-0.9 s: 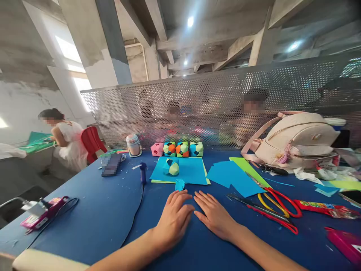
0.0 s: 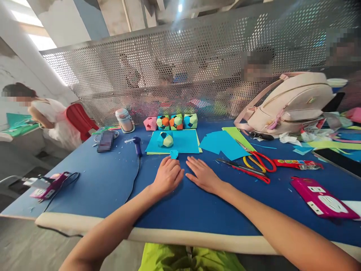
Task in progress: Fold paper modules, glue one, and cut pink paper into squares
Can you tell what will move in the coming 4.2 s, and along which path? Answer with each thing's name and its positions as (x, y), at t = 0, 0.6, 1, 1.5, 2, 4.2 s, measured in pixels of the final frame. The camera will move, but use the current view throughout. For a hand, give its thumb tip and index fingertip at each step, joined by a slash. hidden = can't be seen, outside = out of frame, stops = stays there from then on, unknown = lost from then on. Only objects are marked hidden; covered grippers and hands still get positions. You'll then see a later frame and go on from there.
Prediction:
left hand: (183, 170)/(182, 174) (161, 153)/(162, 158) (161, 155)/(161, 160) (164, 158)/(160, 165) (158, 149)/(158, 144) unknown
right hand: (187, 173)/(185, 160) (188, 172)/(187, 159) (187, 174)/(185, 166) (188, 174)/(185, 166) (188, 171)/(186, 165) (172, 138)/(174, 132)

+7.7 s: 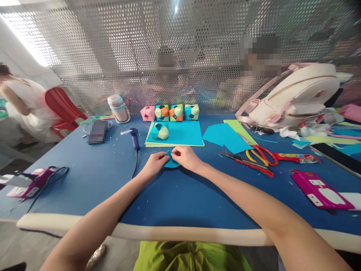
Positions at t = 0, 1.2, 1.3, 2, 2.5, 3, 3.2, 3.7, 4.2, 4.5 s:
small folded blue paper module: (171, 160) (151, 150) (151, 149) (147, 149) stops
stack of pink paper sheets: hidden (151, 114) (151, 114) (148, 111) (147, 110) (194, 126) (209, 143) (217, 156) (226, 141) (219, 138)
left hand: (170, 156)/(171, 161) (152, 145)/(152, 141) (155, 146)/(156, 142) (164, 156)/(168, 153) (165, 159)/(170, 156) (153, 141)/(165, 143) (170, 150)/(173, 148) (177, 156)/(177, 154) (183, 155)/(180, 154) (183, 158)/(183, 154)
right hand: (172, 154)/(172, 157) (220, 142)/(220, 141) (214, 142)/(214, 139) unknown

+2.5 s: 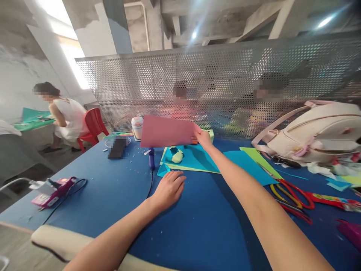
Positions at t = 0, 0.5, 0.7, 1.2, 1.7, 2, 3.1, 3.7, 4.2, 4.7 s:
stack of pink paper sheets: (168, 132) (218, 154) (237, 175) (243, 189) (255, 174) (245, 169) (205, 158) (201, 157) (201, 157) (204, 158)
left hand: (183, 183)/(188, 180) (174, 164)/(184, 165) (189, 174)/(192, 172) (196, 182)/(196, 179) (202, 181)/(199, 179) (202, 185)/(201, 179) (201, 186)/(204, 185) (201, 179)/(199, 178) (200, 180)/(196, 173) (200, 180)/(197, 174)
right hand: (191, 132)/(191, 131) (246, 137)/(242, 134) (266, 171)/(261, 162) (270, 178)/(271, 170) (267, 169)/(267, 170) (255, 161)/(255, 165) (222, 154)/(221, 154) (217, 152)/(218, 152) (219, 158)/(219, 156) (228, 172)/(226, 171)

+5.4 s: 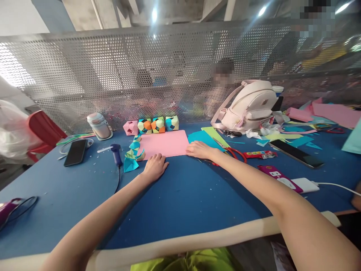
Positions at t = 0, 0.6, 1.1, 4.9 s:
single pink paper sheet: hidden (166, 145) (190, 163) (189, 173)
left hand: (168, 162)/(165, 161) (171, 151)/(172, 155) (177, 179)/(186, 176) unknown
right hand: (187, 153)/(190, 154) (185, 146)/(187, 148) (207, 142)/(200, 154) (206, 168)/(202, 166)

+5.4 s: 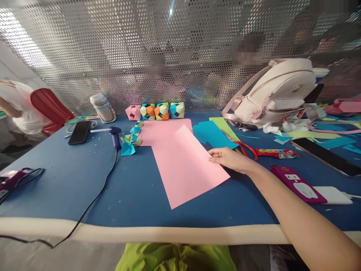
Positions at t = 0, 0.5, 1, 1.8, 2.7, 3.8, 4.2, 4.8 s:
single pink paper sheet: (186, 164) (188, 159) (185, 170) (201, 178) (200, 188) stops
right hand: (206, 161)/(202, 158) (210, 156)/(206, 153) (213, 159)/(208, 157) (189, 140)/(190, 140) (194, 182)/(184, 185) (200, 190)/(184, 192) (200, 190)/(185, 193) (199, 191)/(188, 193)

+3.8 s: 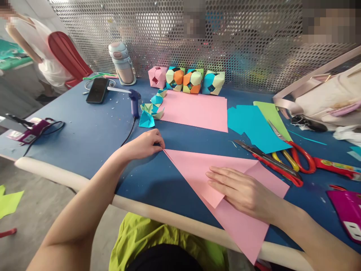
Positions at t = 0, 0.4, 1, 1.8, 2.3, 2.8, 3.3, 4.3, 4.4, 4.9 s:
left hand: (162, 148)/(164, 151) (167, 146)/(167, 150) (169, 149)/(167, 153) (170, 149)/(168, 151) (171, 148)/(169, 151) (171, 148)/(169, 150) (171, 148)/(168, 150) (235, 221)/(250, 180) (235, 220)/(249, 177) (216, 196)/(214, 162)
right hand: (227, 187)/(206, 184) (226, 187)/(206, 185) (225, 189)/(209, 186) (226, 189)/(221, 195) (228, 191)/(225, 199) (232, 197)/(228, 202) (231, 200)/(229, 205) unknown

